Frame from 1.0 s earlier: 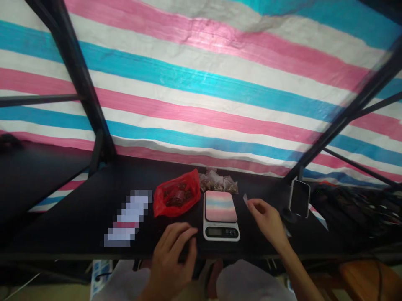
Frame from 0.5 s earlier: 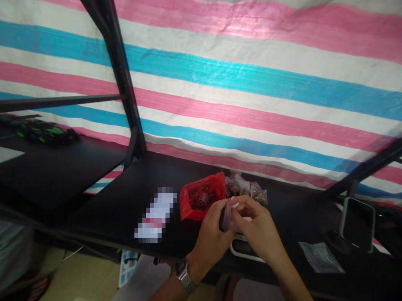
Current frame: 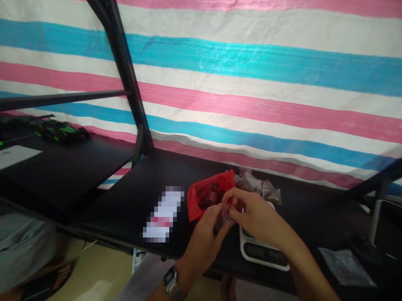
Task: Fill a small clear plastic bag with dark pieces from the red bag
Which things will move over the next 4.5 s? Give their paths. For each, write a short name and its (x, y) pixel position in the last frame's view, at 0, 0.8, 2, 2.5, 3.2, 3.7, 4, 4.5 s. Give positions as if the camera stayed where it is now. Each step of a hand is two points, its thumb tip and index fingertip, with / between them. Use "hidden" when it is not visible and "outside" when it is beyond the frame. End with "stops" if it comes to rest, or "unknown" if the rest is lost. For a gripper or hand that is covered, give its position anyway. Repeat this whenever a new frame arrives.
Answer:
small clear plastic bag: (224, 217) (225, 219) (213, 229) (207, 218) (203, 222) (203, 215) (199, 214) (215, 226)
small clear scoop cup: (212, 197) (212, 197) (213, 195) (217, 195) (223, 199) (221, 201) (224, 199) (226, 199)
left hand: (228, 221)/(228, 205) (229, 221)/(225, 204) (213, 221)/(210, 212) (210, 207)/(205, 206) (205, 209)/(201, 204) (203, 200)/(201, 200) (199, 199)/(197, 200) (217, 210)/(213, 209)
right hand: (233, 211)/(223, 207) (232, 207)/(224, 202) (215, 197)/(213, 196) (222, 195)/(219, 194) (227, 200)/(224, 197) (223, 203)/(221, 201) (227, 202)/(226, 201) (231, 202)/(228, 199)

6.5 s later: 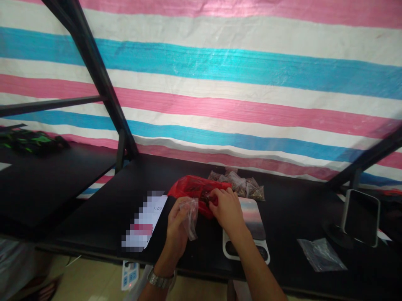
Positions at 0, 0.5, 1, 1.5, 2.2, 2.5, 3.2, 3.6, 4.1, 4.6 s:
small clear plastic bag: (191, 217) (187, 214) (190, 219) (187, 217) (187, 216) (198, 216) (198, 220) (197, 226) (190, 238) (192, 240)
red plastic bag of dark pieces: (196, 194) (198, 194) (195, 197) (190, 200) (191, 199) (187, 202) (187, 202) (187, 202) (187, 202) (186, 207)
small clear scoop cup: (209, 199) (207, 199) (205, 201) (202, 198) (201, 198) (207, 189) (201, 202) (207, 199) (204, 205) (205, 206)
left hand: (192, 202)/(190, 203) (188, 200)/(187, 199) (192, 203)/(191, 207) (189, 202)/(189, 204) (188, 201)/(189, 202) (199, 207)/(196, 200) (201, 214)/(200, 199) (201, 221)/(201, 208) (194, 233)/(195, 218) (196, 241)/(199, 223)
right hand: (210, 202)/(209, 199) (213, 197)/(210, 194) (209, 197)/(207, 194) (204, 199)/(202, 197) (206, 196)/(204, 194) (211, 189)/(211, 186) (210, 208)/(202, 202) (211, 202)/(208, 198) (209, 209)/(202, 204) (210, 210)/(202, 206)

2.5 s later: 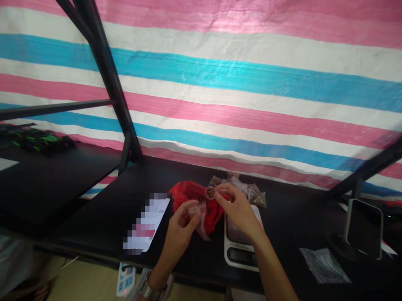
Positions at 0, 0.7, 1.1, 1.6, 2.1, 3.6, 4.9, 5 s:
small clear plastic bag: (200, 220) (200, 224) (199, 230) (192, 242) (194, 244) (198, 243) (187, 230) (193, 232)
red plastic bag of dark pieces: (194, 203) (194, 203) (194, 203) (194, 203) (190, 210) (193, 204) stops
small clear scoop cup: (210, 193) (204, 205) (210, 203) (206, 209) (207, 210) (207, 218) (206, 212) (207, 210)
left hand: (202, 211)/(199, 204) (204, 218)/(203, 203) (203, 225)/(203, 212) (197, 237)/(197, 222) (198, 245)/(201, 227) (200, 229)/(202, 226) (186, 219)/(189, 218) (194, 223)/(195, 217)
right hand: (215, 193)/(214, 191) (213, 212)/(205, 206) (214, 206)/(210, 202) (211, 213)/(204, 208) (212, 214)/(205, 210) (206, 222)/(202, 216) (210, 214)/(209, 211) (210, 210)/(210, 207)

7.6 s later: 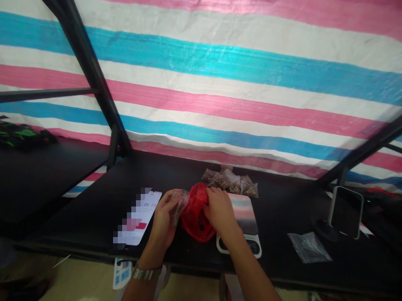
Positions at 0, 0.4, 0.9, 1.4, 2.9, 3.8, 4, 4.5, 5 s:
small clear plastic bag: (178, 207) (177, 207) (162, 206) (159, 205) (176, 219) (180, 214) (180, 215) (180, 222) (180, 228)
red plastic bag of dark pieces: (198, 213) (198, 217) (190, 217) (187, 215) (183, 206) (187, 197) (187, 197) (187, 197) (193, 201)
small clear scoop cup: hidden hidden hidden hidden (191, 205) (189, 199) (187, 200) (191, 212) (200, 206)
left hand: (183, 194)/(181, 193) (178, 196)/(177, 192) (164, 195)/(166, 190) (161, 193)/(162, 190) (180, 206)/(177, 207) (188, 212)/(180, 194) (188, 212)/(180, 194) (186, 224)/(184, 204) (184, 228)/(189, 220)
right hand: (206, 201)/(203, 195) (201, 204)/(200, 201) (199, 202)/(198, 200) (199, 204)/(199, 202) (195, 205)/(192, 201) (195, 203)/(189, 196) (195, 202)/(188, 193) (195, 217)/(188, 212) (205, 205)/(201, 202)

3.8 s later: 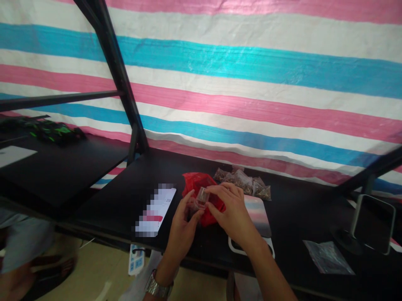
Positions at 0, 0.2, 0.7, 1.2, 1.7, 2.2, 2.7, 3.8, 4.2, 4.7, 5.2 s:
small clear plastic bag: (193, 210) (193, 211) (194, 217) (194, 223) (200, 220) (198, 225) (202, 228) (194, 215) (195, 212) (208, 235) (208, 229)
small clear scoop cup: (203, 196) (202, 197) (204, 209) (213, 204) (210, 204) (211, 203) (212, 206) (201, 202) (210, 190) (209, 208) (208, 194)
left hand: (201, 209)/(193, 191) (202, 208)/(194, 191) (200, 220)/(198, 201) (198, 224)/(203, 216) (204, 221)/(207, 211) (204, 225)/(205, 216) (210, 217)/(208, 210) (198, 213)/(190, 196) (196, 213)/(188, 198) (208, 228)/(207, 213) (207, 228)/(208, 216)
right hand: (209, 201)/(203, 193) (209, 200)/(202, 190) (208, 214)/(201, 209) (218, 203)/(213, 200) (215, 202)/(211, 198) (216, 205)/(212, 201) (212, 211)/(210, 206) (209, 208)/(203, 199) (214, 200)/(210, 192) (212, 209)/(209, 205) (211, 197)/(207, 193)

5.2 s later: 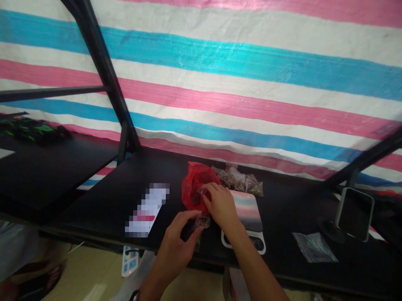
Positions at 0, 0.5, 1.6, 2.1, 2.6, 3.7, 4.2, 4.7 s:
small clear plastic bag: (201, 227) (192, 223) (183, 222) (194, 222) (179, 217) (191, 215) stops
red plastic bag of dark pieces: (199, 187) (198, 185) (204, 191) (201, 187) (205, 196) stops
small clear scoop cup: (202, 192) (197, 189) (200, 199) (198, 200) (203, 200) (200, 196) (193, 205) (195, 197)
left hand: (200, 225)/(201, 214) (194, 218)/(193, 208) (185, 213)/(178, 205) (194, 213)/(188, 208) (179, 210)/(171, 208) (192, 214)/(179, 198) (191, 214)/(179, 198) (191, 213)/(181, 201)
right hand: (205, 195)/(200, 191) (201, 193)/(196, 189) (202, 203)/(200, 197) (199, 207)/(196, 201) (199, 205)/(198, 201) (208, 201)/(205, 193) (205, 210)/(197, 201) (197, 207)/(199, 197)

